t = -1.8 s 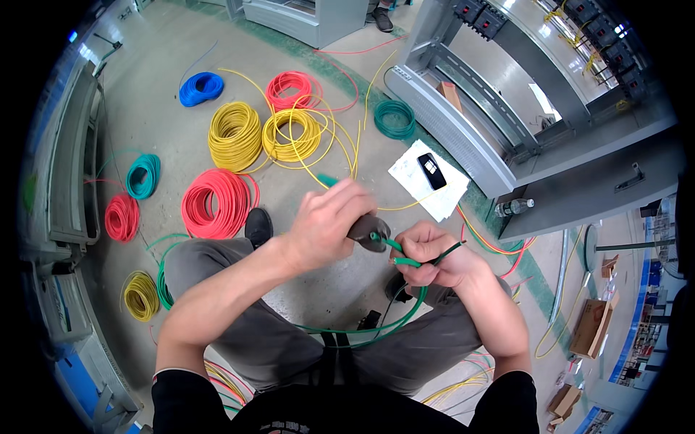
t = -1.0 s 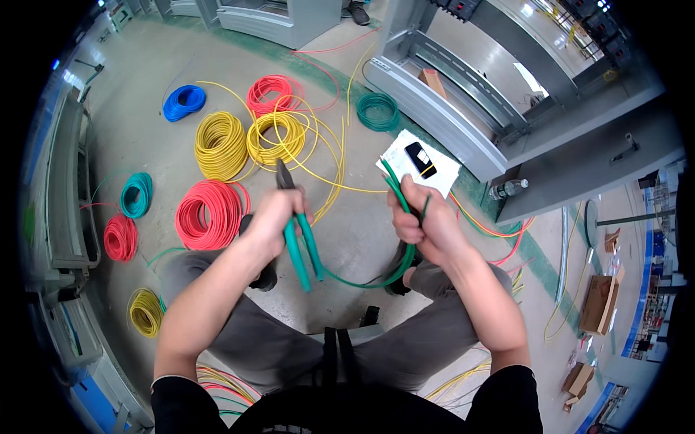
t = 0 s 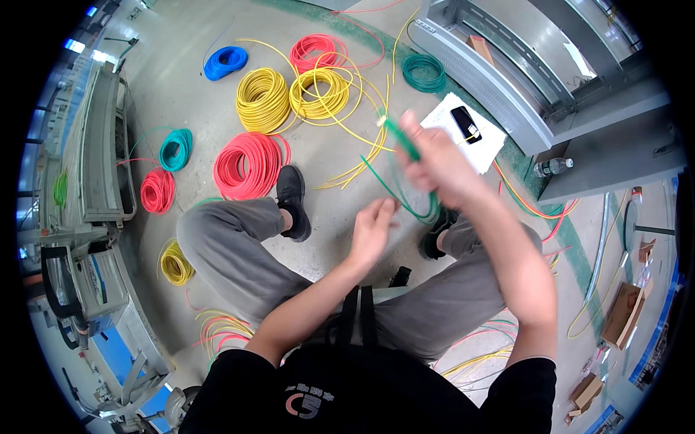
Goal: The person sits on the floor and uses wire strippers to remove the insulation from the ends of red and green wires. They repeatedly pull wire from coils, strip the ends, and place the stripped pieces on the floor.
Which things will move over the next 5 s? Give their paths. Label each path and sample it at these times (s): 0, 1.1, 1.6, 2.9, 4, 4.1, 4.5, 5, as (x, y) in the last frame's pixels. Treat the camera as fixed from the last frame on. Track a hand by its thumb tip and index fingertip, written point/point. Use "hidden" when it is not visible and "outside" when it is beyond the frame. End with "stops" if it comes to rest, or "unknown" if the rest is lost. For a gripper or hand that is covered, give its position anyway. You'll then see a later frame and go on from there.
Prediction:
bunch of cut green wires: (427, 184) (374, 247) (373, 156) (375, 135) stops
left hand: (392, 204)/(396, 198) (404, 250)/(395, 247) (375, 160)/(373, 159) (385, 175)/(388, 163) (489, 210)/(488, 199) (503, 213)/(498, 203) (365, 210)/(362, 214) (361, 262)/(361, 252)
right hand: (404, 114)/(408, 161) (550, 126)/(554, 117) (587, 186)/(579, 157) (509, 180)/(500, 171) (491, 213)/(486, 203) (507, 213)/(501, 202) (531, 162)/(523, 163) (514, 185)/(506, 193)

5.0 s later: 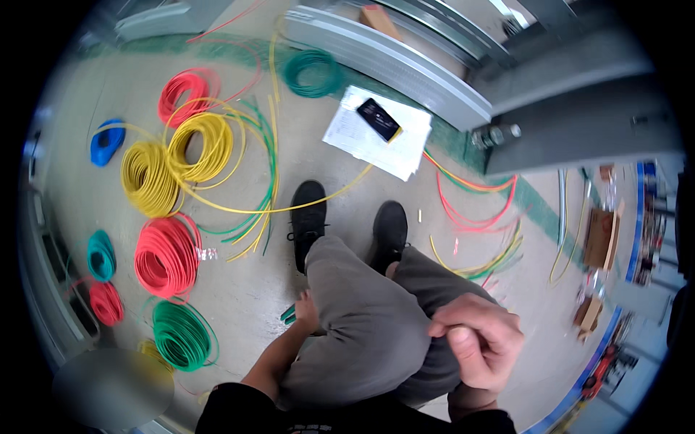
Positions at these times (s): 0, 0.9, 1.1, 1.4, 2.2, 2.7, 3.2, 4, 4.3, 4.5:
bunch of cut red wires: (478, 227) (478, 227) (478, 227) (478, 227) (463, 227) (493, 239) (616, 291) (587, 408) (588, 264) hidden
left hand: (315, 303)/(311, 293) (267, 224)/(266, 206) (296, 365)/(284, 328) (235, 350)/(224, 318) (227, 361)/(218, 335) (259, 344)/(257, 320) (367, 326)/(370, 307) (311, 406)/(314, 410) unknown
right hand: (454, 327)/(445, 322) (453, 386)/(448, 372) (514, 318)/(506, 307) (453, 245)/(456, 242) (450, 230)/(450, 227) (473, 235)/(475, 228) (627, 272)/(622, 260) (648, 272)/(657, 255) (641, 215)/(649, 193) outside

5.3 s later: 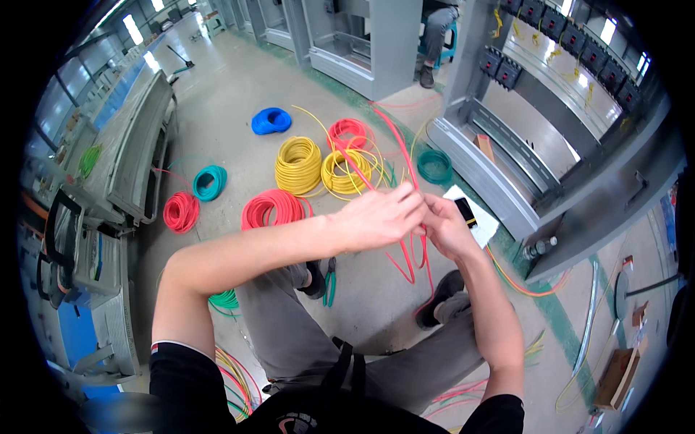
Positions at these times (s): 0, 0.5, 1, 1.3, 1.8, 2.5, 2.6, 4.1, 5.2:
bunch of cut red wires: (421, 212) (417, 208) (428, 183) (562, 205) (491, 287) (480, 304) (483, 306) hidden hidden
large coil of red wire: (274, 210) (274, 210) (274, 210) (274, 210) (274, 210) (274, 210) (274, 210) (274, 210) (250, 210)
left hand: (401, 224)/(421, 206) (346, 164)/(356, 158) (387, 152)/(395, 136) (376, 136)/(391, 98) (323, 205)/(327, 189) (338, 238)/(344, 225) (339, 237)/(344, 225) (223, 183)/(227, 183) (217, 141)/(227, 143)
right hand: (414, 209)/(404, 204) (416, 208)/(404, 215) (422, 177)/(409, 184) (548, 205)/(542, 202) (487, 285)/(489, 282) (480, 298)/(481, 297) (485, 296)/(486, 295) (420, 190)/(409, 192) (434, 193)/(421, 190)

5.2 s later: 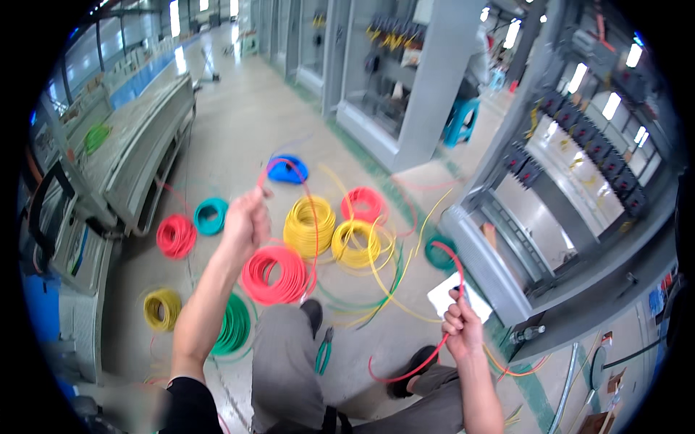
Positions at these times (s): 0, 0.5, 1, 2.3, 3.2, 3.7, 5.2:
green-handled wire cutters: (325, 352) (325, 352) (325, 352) (325, 352) (325, 352) (325, 352) (366, 377)
cut length of red wire: (451, 323) (445, 344) (402, 372) (406, 363) (394, 417) outside (419, 426)
large coil of red wire: (275, 276) (277, 288) (275, 290) (282, 286) (283, 290) (283, 289) (292, 278)
left hand: (262, 199)/(271, 204) (386, 433)/(399, 430) (385, 391)/(391, 399) (398, 392)/(404, 391) (389, 391)/(400, 387) outside (352, 391)/(356, 386)
right hand: (466, 299)/(455, 294) (461, 290)/(459, 287) (413, 347)/(400, 336) (420, 314)/(419, 307) outside (416, 426)/(394, 426) (423, 424)/(409, 418)

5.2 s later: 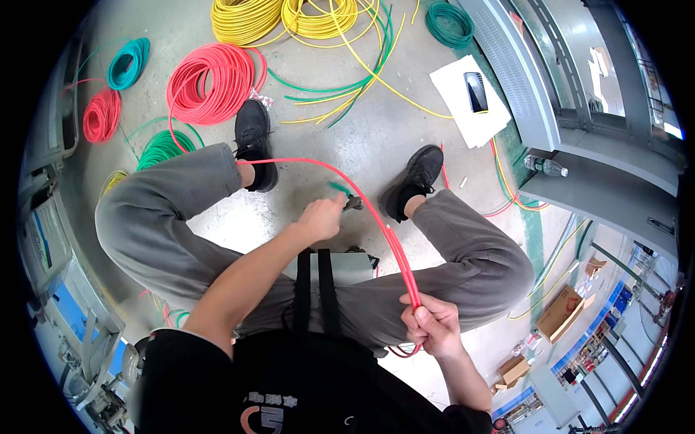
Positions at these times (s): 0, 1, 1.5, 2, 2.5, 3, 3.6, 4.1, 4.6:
green-handled wire cutters: (345, 196) (365, 258) (360, 265) (282, 217) stops
cut length of red wire: (416, 315) (433, 333) (457, 347) hidden (566, 255) (567, 203) (536, 221) (530, 201) (525, 183)
cut length of red wire: hidden hidden (456, 326) (629, 385) (500, 275) (358, 216) (341, 220) stops
large coil of red wire: (212, 84) (209, 86) (209, 87) (209, 87) (209, 87) (209, 87) (205, 83) (198, 89) (169, 111)
left hand: (328, 219)/(334, 209) (364, 270)/(401, 240) (390, 255)/(382, 249) (337, 182)/(330, 166) (411, 264)/(417, 251) (351, 225)/(352, 222) (267, 128)/(261, 121) (197, 68)/(195, 66) unknown
right hand: (421, 312)/(403, 297) (445, 331)/(423, 316) (467, 326)/(449, 317) unknown

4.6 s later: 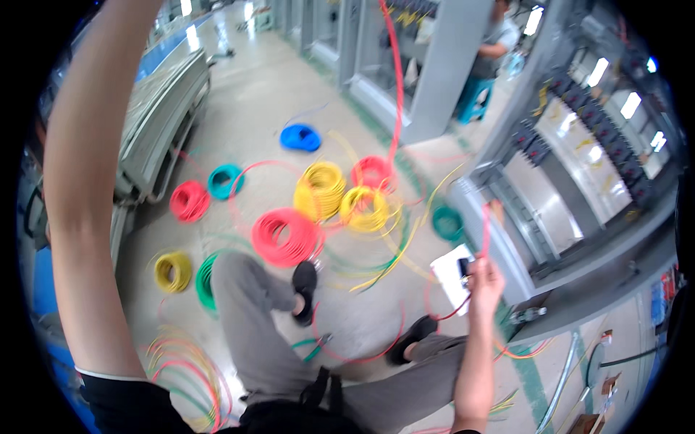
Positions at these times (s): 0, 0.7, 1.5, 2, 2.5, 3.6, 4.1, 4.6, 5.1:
cut length of red wire: (474, 293) (438, 300) (408, 288) (406, 288) (407, 295) (409, 300) (412, 297) stops
large coil of red wire: (287, 234) (276, 240) (274, 207) (281, 211) (290, 208) (314, 220) (314, 219) (303, 212) (287, 207)
right hand: (485, 260)/(477, 258) (442, 279)/(431, 269) (415, 286)/(399, 284) (411, 285)/(396, 280) (409, 288)/(397, 281) (405, 280)/(392, 283) (412, 272)/(399, 273) (420, 279)/(406, 276) (418, 278)/(405, 278)

